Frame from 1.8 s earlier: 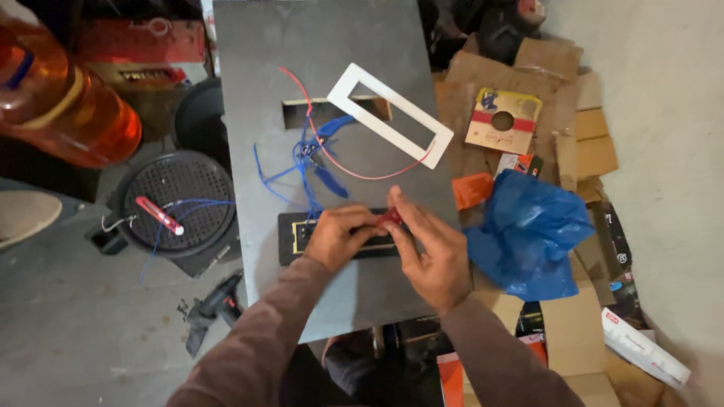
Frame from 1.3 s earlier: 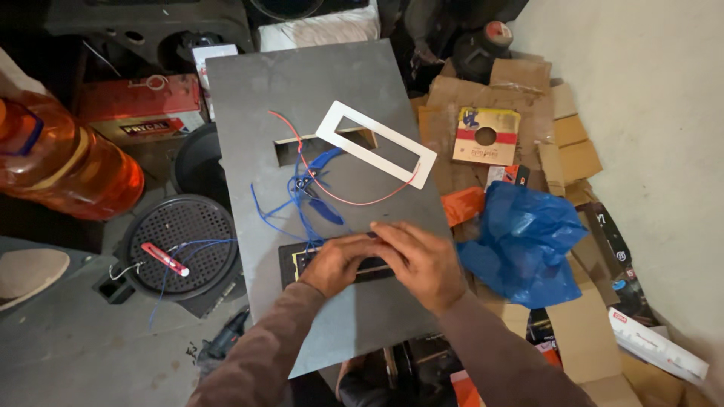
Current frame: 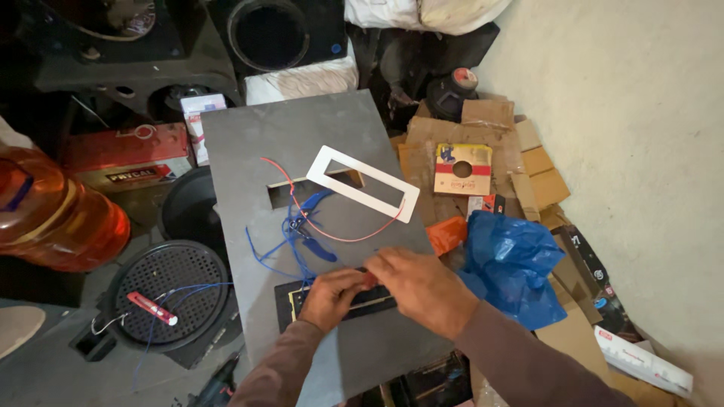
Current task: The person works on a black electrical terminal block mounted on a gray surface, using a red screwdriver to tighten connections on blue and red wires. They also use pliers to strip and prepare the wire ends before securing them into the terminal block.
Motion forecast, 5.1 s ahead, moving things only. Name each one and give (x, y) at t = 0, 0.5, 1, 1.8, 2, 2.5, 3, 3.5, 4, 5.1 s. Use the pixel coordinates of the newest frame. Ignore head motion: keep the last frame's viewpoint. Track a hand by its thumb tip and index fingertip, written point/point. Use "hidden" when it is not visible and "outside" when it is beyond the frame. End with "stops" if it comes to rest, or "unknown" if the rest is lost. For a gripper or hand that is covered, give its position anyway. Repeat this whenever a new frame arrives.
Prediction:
red screwdriver: (370, 280) (369, 281) (367, 279) hidden hidden hidden hidden (373, 273) hidden (363, 267)
right hand: (385, 283)/(372, 270) (381, 296)/(367, 258) (366, 285)/(395, 278) (391, 296)/(379, 278) (382, 296)/(383, 287) (385, 297)/(376, 284) (399, 292)/(391, 288) (403, 295)/(378, 289) (389, 290)/(384, 285) (385, 291)/(384, 287)

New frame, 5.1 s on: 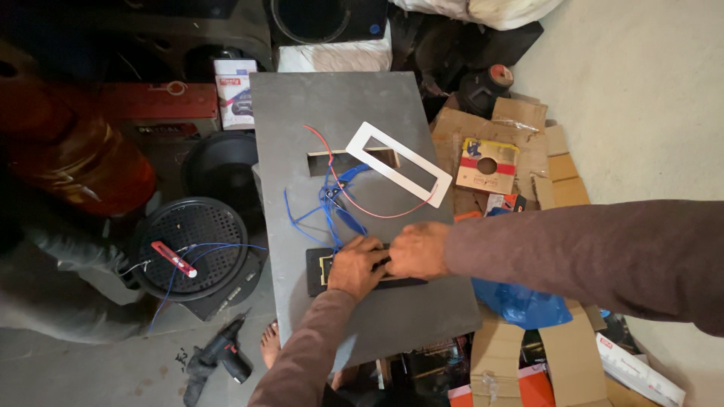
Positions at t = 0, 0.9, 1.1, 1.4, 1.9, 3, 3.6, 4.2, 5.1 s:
red screwdriver: (389, 246) hidden hidden hidden hidden (394, 256) (388, 257) (378, 256) (375, 256)
left hand: (386, 268)/(386, 255) (392, 270)/(386, 260) (393, 269)/(389, 259) (392, 267)/(389, 260) (390, 267)/(387, 255) (370, 273)/(370, 257) stops
right hand: (407, 271)/(407, 268) (411, 271)/(397, 263) (413, 272)/(400, 267) (414, 270)/(402, 267) (407, 267)/(393, 259) (412, 268)/(403, 259) (405, 271)/(398, 262) (399, 266)/(395, 260) (400, 267)/(384, 242)

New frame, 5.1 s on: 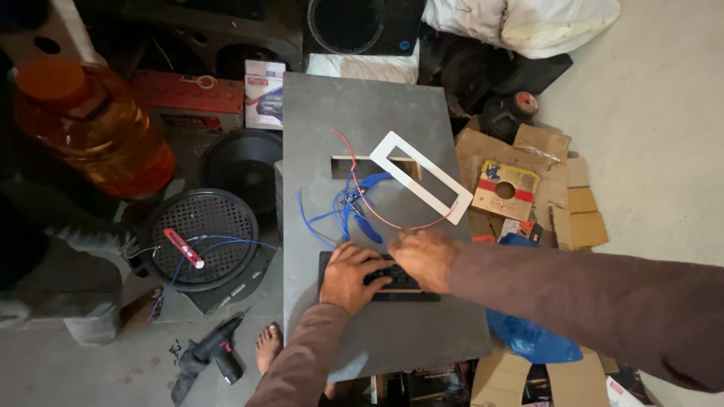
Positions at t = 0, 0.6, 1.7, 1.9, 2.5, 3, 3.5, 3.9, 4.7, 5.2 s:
right hand: (420, 275)/(404, 249) (416, 277)/(408, 263) (408, 271)/(406, 264) (415, 274)/(400, 264) (413, 282)/(404, 270) (418, 278)/(416, 268) (419, 286)/(411, 277) (423, 271)/(409, 255) (427, 289)/(423, 276) (419, 279)/(412, 276)

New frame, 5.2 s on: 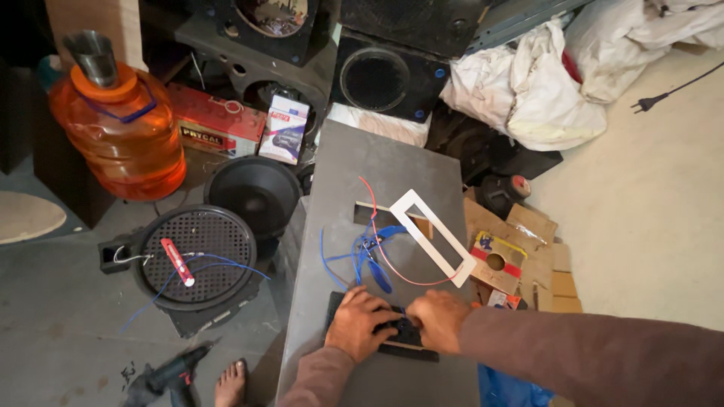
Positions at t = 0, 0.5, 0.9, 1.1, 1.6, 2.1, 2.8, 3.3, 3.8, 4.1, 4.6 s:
right hand: (426, 332)/(419, 327) (430, 341)/(425, 335) (427, 339)/(409, 324) (427, 328)/(417, 321) (449, 338)/(427, 320) (439, 339)/(426, 331) (429, 345)/(419, 332) (417, 329)/(400, 300) (422, 330)/(405, 308) (400, 334)/(408, 301) (411, 334)/(400, 305)

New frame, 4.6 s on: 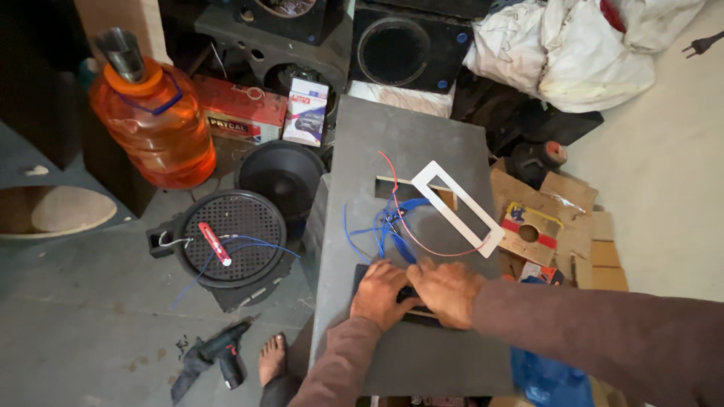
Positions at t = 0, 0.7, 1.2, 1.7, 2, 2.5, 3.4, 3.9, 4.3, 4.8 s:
right hand: (433, 303)/(421, 276) (437, 304)/(436, 299) (439, 302)/(435, 291) (431, 304)/(430, 298) (429, 306)/(441, 271) (423, 306)/(431, 273) (447, 301)/(446, 287) (450, 308)/(441, 300) (438, 297)/(431, 277) (427, 293)/(424, 289)

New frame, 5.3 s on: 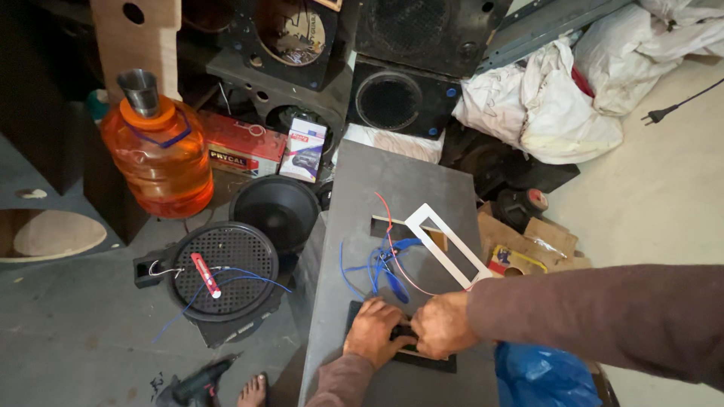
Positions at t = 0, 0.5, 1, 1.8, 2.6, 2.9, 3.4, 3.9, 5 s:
left hand: (411, 344)/(400, 325) (412, 341)/(404, 321) (398, 339)/(396, 317) (399, 341)/(397, 323) (400, 340)/(396, 316) (400, 340)/(396, 319) (403, 328)/(407, 324) (393, 329)/(405, 318) (394, 323)/(400, 318)
right hand: (439, 352)/(433, 339) (428, 325)/(423, 321) (438, 335)/(436, 325) (438, 337)/(430, 329) (423, 325)/(406, 319) (427, 326)/(419, 321) (403, 329)/(406, 294) (422, 326)/(434, 322) (417, 324)/(426, 306)

